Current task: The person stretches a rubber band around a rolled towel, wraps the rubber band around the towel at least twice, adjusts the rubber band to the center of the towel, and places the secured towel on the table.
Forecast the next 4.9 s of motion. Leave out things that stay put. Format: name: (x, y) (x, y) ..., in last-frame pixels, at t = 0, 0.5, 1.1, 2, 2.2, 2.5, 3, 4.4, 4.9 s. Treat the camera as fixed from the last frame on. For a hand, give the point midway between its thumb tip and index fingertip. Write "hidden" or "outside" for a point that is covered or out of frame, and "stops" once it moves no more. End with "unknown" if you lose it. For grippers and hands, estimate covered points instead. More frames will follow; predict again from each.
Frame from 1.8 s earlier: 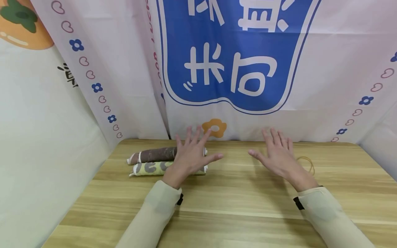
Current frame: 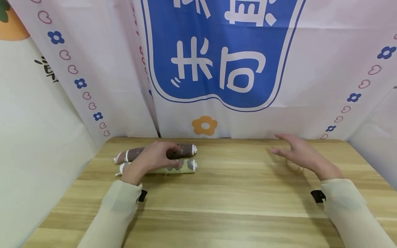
rolled yellow towel with gray spots: (158, 167) (158, 167) (158, 167) (158, 167) (158, 167) (157, 167) (158, 167) (178, 164) (186, 165)
thin tan rubber band: (294, 163) (294, 163) (294, 163) (294, 163) (295, 162) (294, 160) (299, 159) (273, 149) (260, 149)
left hand: (177, 158) (176, 161) (177, 165) (177, 165) (176, 166) (175, 166) (173, 166) (191, 162) (201, 162)
right hand: (267, 142) (277, 146) (287, 152) (297, 159) (294, 156) (290, 152) (293, 152) (264, 145) (251, 144)

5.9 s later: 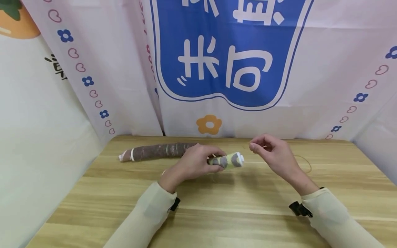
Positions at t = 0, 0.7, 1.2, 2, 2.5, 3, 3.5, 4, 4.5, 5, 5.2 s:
rolled yellow towel with gray spots: (203, 167) (209, 167) (209, 168) (209, 164) (204, 157) (204, 155) (203, 155) (204, 154) (210, 157) stops
thin tan rubber band: (253, 153) (237, 157) (229, 159) (231, 155) (232, 150) (230, 149) (227, 150) (228, 151) (232, 150) stops
left hand: (219, 163) (223, 162) (226, 164) (223, 160) (218, 151) (215, 145) (214, 143) (214, 144) (220, 146) stops
right hand: (244, 146) (234, 154) (230, 159) (234, 156) (237, 157) (231, 161) (228, 162) (228, 162) (232, 158) (227, 168) (227, 165)

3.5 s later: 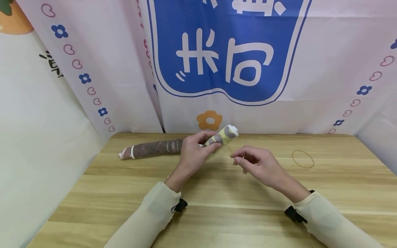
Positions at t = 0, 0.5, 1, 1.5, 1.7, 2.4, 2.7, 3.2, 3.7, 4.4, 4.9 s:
rolled yellow towel with gray spots: (203, 152) (204, 151) (210, 154) (210, 155) (211, 155) (208, 156) (207, 158) (206, 160) (207, 159) (214, 157) (216, 156)
thin tan rubber band: (227, 147) (229, 148) (233, 147) (232, 148) (233, 148) (230, 147) (234, 151) (233, 152) (230, 147) (239, 149) (244, 152)
left hand: (214, 140) (215, 140) (220, 143) (219, 141) (220, 142) (216, 140) (215, 139) (215, 139) (214, 138) (222, 142) (224, 147)
right hand: (228, 159) (228, 158) (233, 155) (228, 165) (228, 162) (231, 162) (234, 155) (235, 144) (233, 150) (235, 144) (234, 144)

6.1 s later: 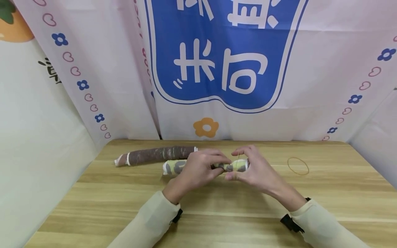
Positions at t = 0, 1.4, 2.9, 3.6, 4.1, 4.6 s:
rolled yellow towel with gray spots: (206, 167) (208, 170) (208, 173) stops
thin tan rubber band: (238, 165) (232, 166) (227, 154) stops
left hand: (222, 166) (224, 164) (216, 149) stops

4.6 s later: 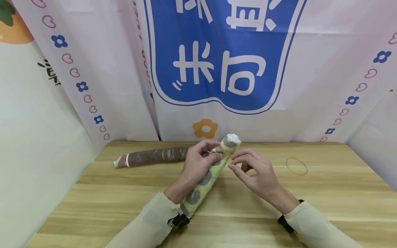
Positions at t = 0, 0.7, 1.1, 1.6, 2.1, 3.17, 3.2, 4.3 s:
rolled yellow towel with gray spots: (209, 175) (211, 176) (211, 176) (209, 175) (212, 176) (197, 166) (198, 166) (212, 164)
thin tan rubber band: (227, 154) (230, 154) (231, 154) (228, 149) (228, 148) (210, 140) (210, 140) (231, 152)
left hand: (217, 149) (219, 149) (219, 149) (216, 146) (216, 144) (199, 135) (199, 135) (217, 143)
right hand: (226, 165) (231, 162) (231, 162) (230, 157) (231, 157) (221, 170) (221, 171) (231, 159)

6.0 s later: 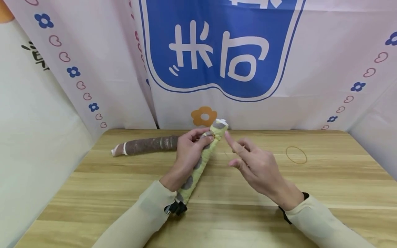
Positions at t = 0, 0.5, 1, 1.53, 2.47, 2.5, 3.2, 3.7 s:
rolled yellow towel with gray spots: (201, 161) (201, 156) (207, 155) (206, 158) (204, 158) (204, 159) (202, 162) (203, 164)
thin tan rubber band: (223, 149) (225, 140) (233, 144) (230, 150) (235, 153) (236, 152) (233, 157) (232, 158)
left hand: (207, 133) (207, 130) (217, 137) (217, 142) (219, 149) (220, 150) (222, 158) (223, 158)
right hand: (223, 149) (226, 143) (227, 142) (226, 143) (230, 144) (230, 144) (221, 161) (220, 164)

